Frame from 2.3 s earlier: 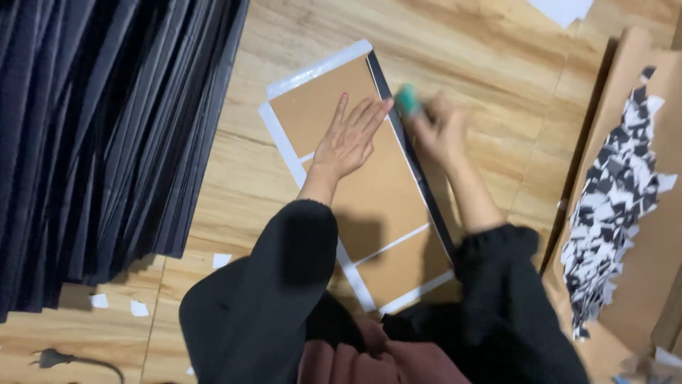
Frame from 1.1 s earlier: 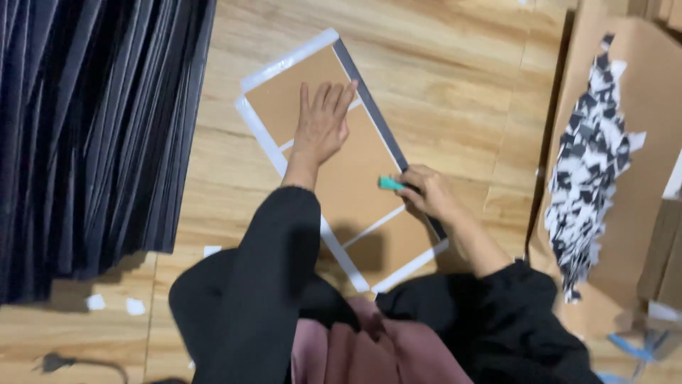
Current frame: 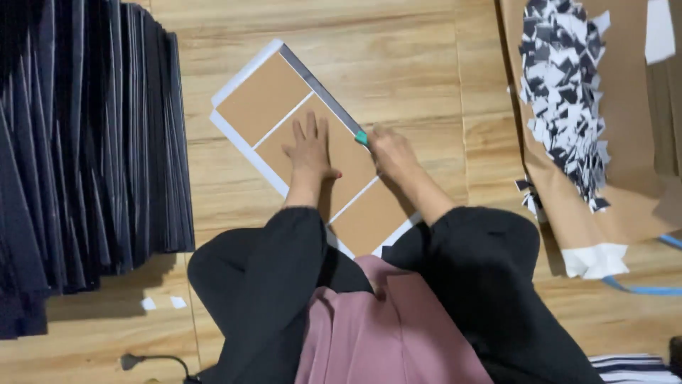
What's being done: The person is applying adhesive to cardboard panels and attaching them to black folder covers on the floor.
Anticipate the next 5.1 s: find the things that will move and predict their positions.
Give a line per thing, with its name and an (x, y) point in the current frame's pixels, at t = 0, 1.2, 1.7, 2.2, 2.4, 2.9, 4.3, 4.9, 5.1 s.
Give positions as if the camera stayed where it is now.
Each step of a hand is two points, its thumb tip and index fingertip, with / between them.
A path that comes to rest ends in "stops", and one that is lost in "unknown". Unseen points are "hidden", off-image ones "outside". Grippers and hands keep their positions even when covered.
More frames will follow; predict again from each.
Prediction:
cardboard-lined black folder cover: (318, 155) (316, 158) (305, 157) (285, 43) (301, 103) (322, 154) (305, 136) stops
green creasing tool: (363, 139) (421, 214) (491, 163) (497, 169) (497, 169) (497, 169) (497, 169) (495, 153) (437, 138)
left hand: (340, 181)/(321, 127) (383, 178)/(399, 166) (370, 172)/(375, 162) (238, 11)/(204, 3) (252, 70)/(199, 65) (323, 170)/(326, 116) (374, 189)/(382, 141) (368, 172)/(373, 139) (366, 169)/(370, 140)
right hand: (373, 151)/(372, 149) (428, 218)/(423, 206) (469, 166)/(504, 151) (504, 166)/(459, 150) (510, 165)/(439, 162) (392, 181)/(407, 151) (388, 179)/(384, 155) (487, 167)/(501, 152) (437, 148)/(439, 134)

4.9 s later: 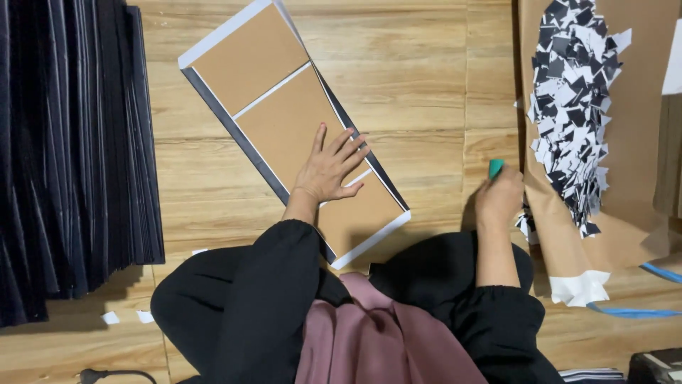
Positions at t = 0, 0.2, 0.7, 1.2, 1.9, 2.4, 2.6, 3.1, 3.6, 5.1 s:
green creasing tool: (496, 170) (440, 153) (386, 212) (376, 159) (362, 128) (339, 139) (345, 102) (331, 127) (309, 84) (300, 71)
left hand: (362, 184)/(370, 148) (359, 180)/(367, 149) (348, 168)/(363, 147) (346, 168)/(361, 139) (319, 132)/(324, 92) (308, 123)/(320, 92) (309, 122)/(322, 94) (308, 106)/(316, 70) (296, 91)/(285, 43) (291, 86)/(269, 36)
right hand: (485, 182)/(501, 167) (437, 162)/(441, 147) (392, 216)/(393, 209) (379, 171)/(378, 161) (364, 140)/(366, 131) (349, 148)/(347, 140) (347, 119)/(348, 108) (337, 132)/(336, 124) (314, 93)/(312, 82) (304, 83)/(300, 69)

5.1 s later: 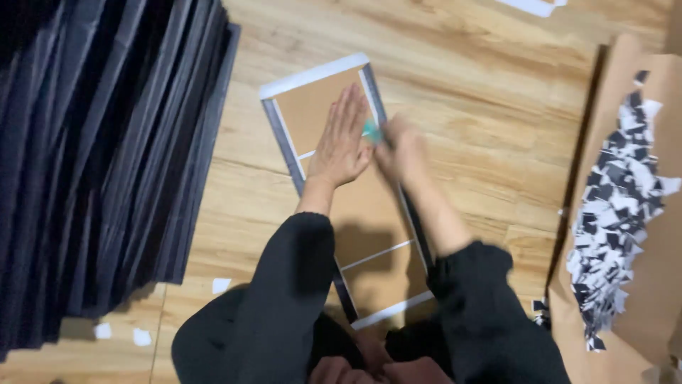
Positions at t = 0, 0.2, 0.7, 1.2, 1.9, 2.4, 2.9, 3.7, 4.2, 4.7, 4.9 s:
cardboard-lined black folder cover: (354, 194) (354, 194) (354, 194) (354, 194) (357, 203) (364, 189) (369, 188) (358, 221) (352, 206) (340, 195) (332, 183)
green creasing tool: (373, 132) (400, 156) (415, 252) (459, 277) (513, 317) stops
left hand: (367, 150)/(366, 102) (366, 147)/(369, 103) (401, 206)/(413, 182) (390, 275)/(381, 237) (342, 275)/(319, 254) (316, 278)/(258, 251) (316, 245)/(295, 226) (319, 188)/(318, 181) (377, 198)/(368, 167) (371, 281)/(420, 253) (379, 266)/(422, 243)
right hand: (375, 146)/(375, 132) (396, 169)/(398, 156) (423, 263)/(425, 249) (457, 297)/(467, 289) (406, 285)/(419, 277) (425, 276)/(430, 263) (428, 257)/(431, 252) (461, 308)/(460, 291) (424, 278)/(429, 257) (479, 290)/(512, 289) (429, 286)/(446, 267)

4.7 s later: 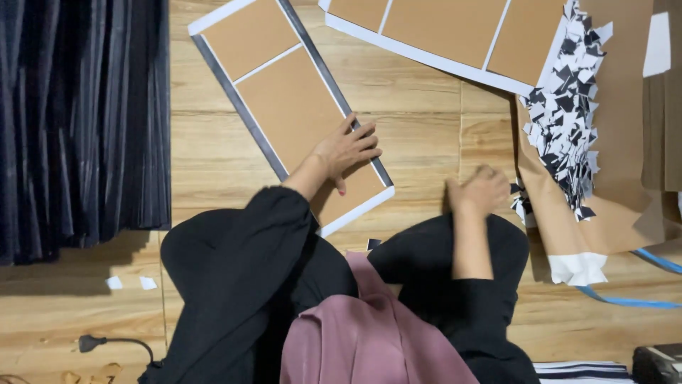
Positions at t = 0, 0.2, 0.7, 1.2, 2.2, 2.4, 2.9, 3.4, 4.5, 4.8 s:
cardboard-lined black folder cover: (293, 115) (286, 110) (308, 105) (322, 150) (286, 159) stops
green creasing tool: (491, 197) (491, 197) (491, 197) (491, 197) (491, 197) (487, 182) (397, 111) (384, 198) (398, 106) (396, 121)
left hand: (342, 190)/(378, 151) (349, 178)/(383, 146) (414, 112)/(390, 71) (352, 168)/(358, 128) (382, 166)/(408, 140) (383, 173)/(403, 139) (382, 173)/(393, 136) (368, 159)/(386, 118) (370, 155)/(372, 107) (371, 156)/(374, 109)
right hand: (451, 180)/(481, 170) (393, 176)/(407, 158) (405, 177)/(419, 145) (419, 171)/(431, 164) (390, 185)/(394, 160) (463, 182)/(486, 176) (401, 126)/(401, 107) (398, 196)/(399, 190) (399, 129)/(401, 119) (400, 132)/(398, 116)

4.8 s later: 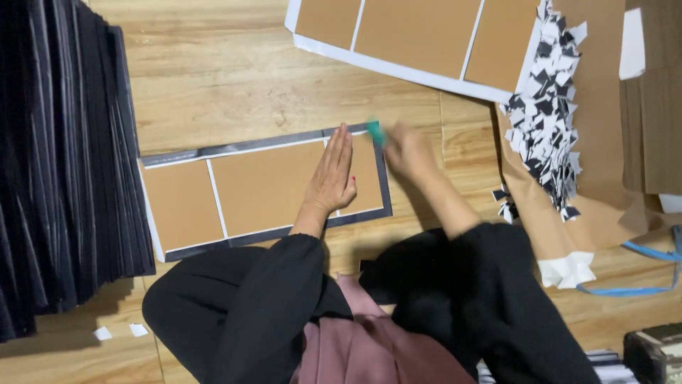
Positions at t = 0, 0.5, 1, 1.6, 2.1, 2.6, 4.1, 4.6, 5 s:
cardboard-lined black folder cover: (269, 190) (269, 190) (260, 166) (366, 152) (283, 182) stops
green creasing tool: (377, 134) (426, 175) (453, 187) (454, 185) (454, 184) (454, 184) (387, 199) (402, 144) (383, 182)
left hand: (354, 177)/(352, 130) (369, 182)/(391, 167) (354, 148)/(351, 153) (149, 151)/(114, 106) (168, 179)/(148, 166) (370, 207)/(371, 134) (384, 212)/(378, 145) (388, 217)/(379, 146) (394, 203)/(366, 138)
right hand: (382, 147)/(378, 131) (427, 198)/(436, 183) (466, 167)/(483, 157) (530, 189)/(481, 171) (393, 186)/(408, 168) (389, 194)/(399, 156) (396, 209)/(393, 195) (401, 162)/(409, 140) (391, 199)/(386, 183)

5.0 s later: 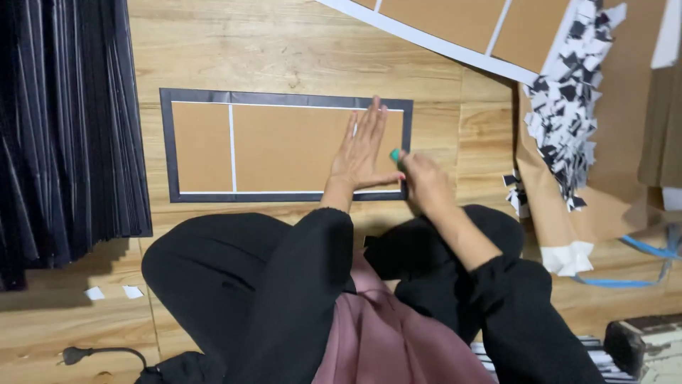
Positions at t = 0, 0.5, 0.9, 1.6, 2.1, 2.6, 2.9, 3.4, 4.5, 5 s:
cardboard-lined black folder cover: (288, 147) (288, 147) (288, 147) (288, 147) (288, 147) (288, 147) (288, 147) (288, 147) (268, 110) hidden
green creasing tool: (397, 157) (437, 187) (445, 174) (416, 116) (383, 230) (423, 103) (402, 170) (425, 204) (453, 211) hidden
left hand: (407, 179)/(386, 108) (302, 127)/(274, 98) (401, 211)/(425, 180) (393, 193)/(403, 173) (371, 168)/(388, 140) (371, 183)/(372, 148) (370, 183)/(372, 148) (306, 163)/(291, 145) (71, 135)/(22, 101) unknown
right hand: (402, 176)/(399, 159) (428, 189)/(454, 170) (440, 170)/(472, 155) (409, 134)/(410, 113) (381, 227)/(380, 207) (411, 123)/(420, 93) (401, 184)/(400, 160) (415, 195)/(435, 178) (423, 118)/(451, 116) (311, 22)/outside

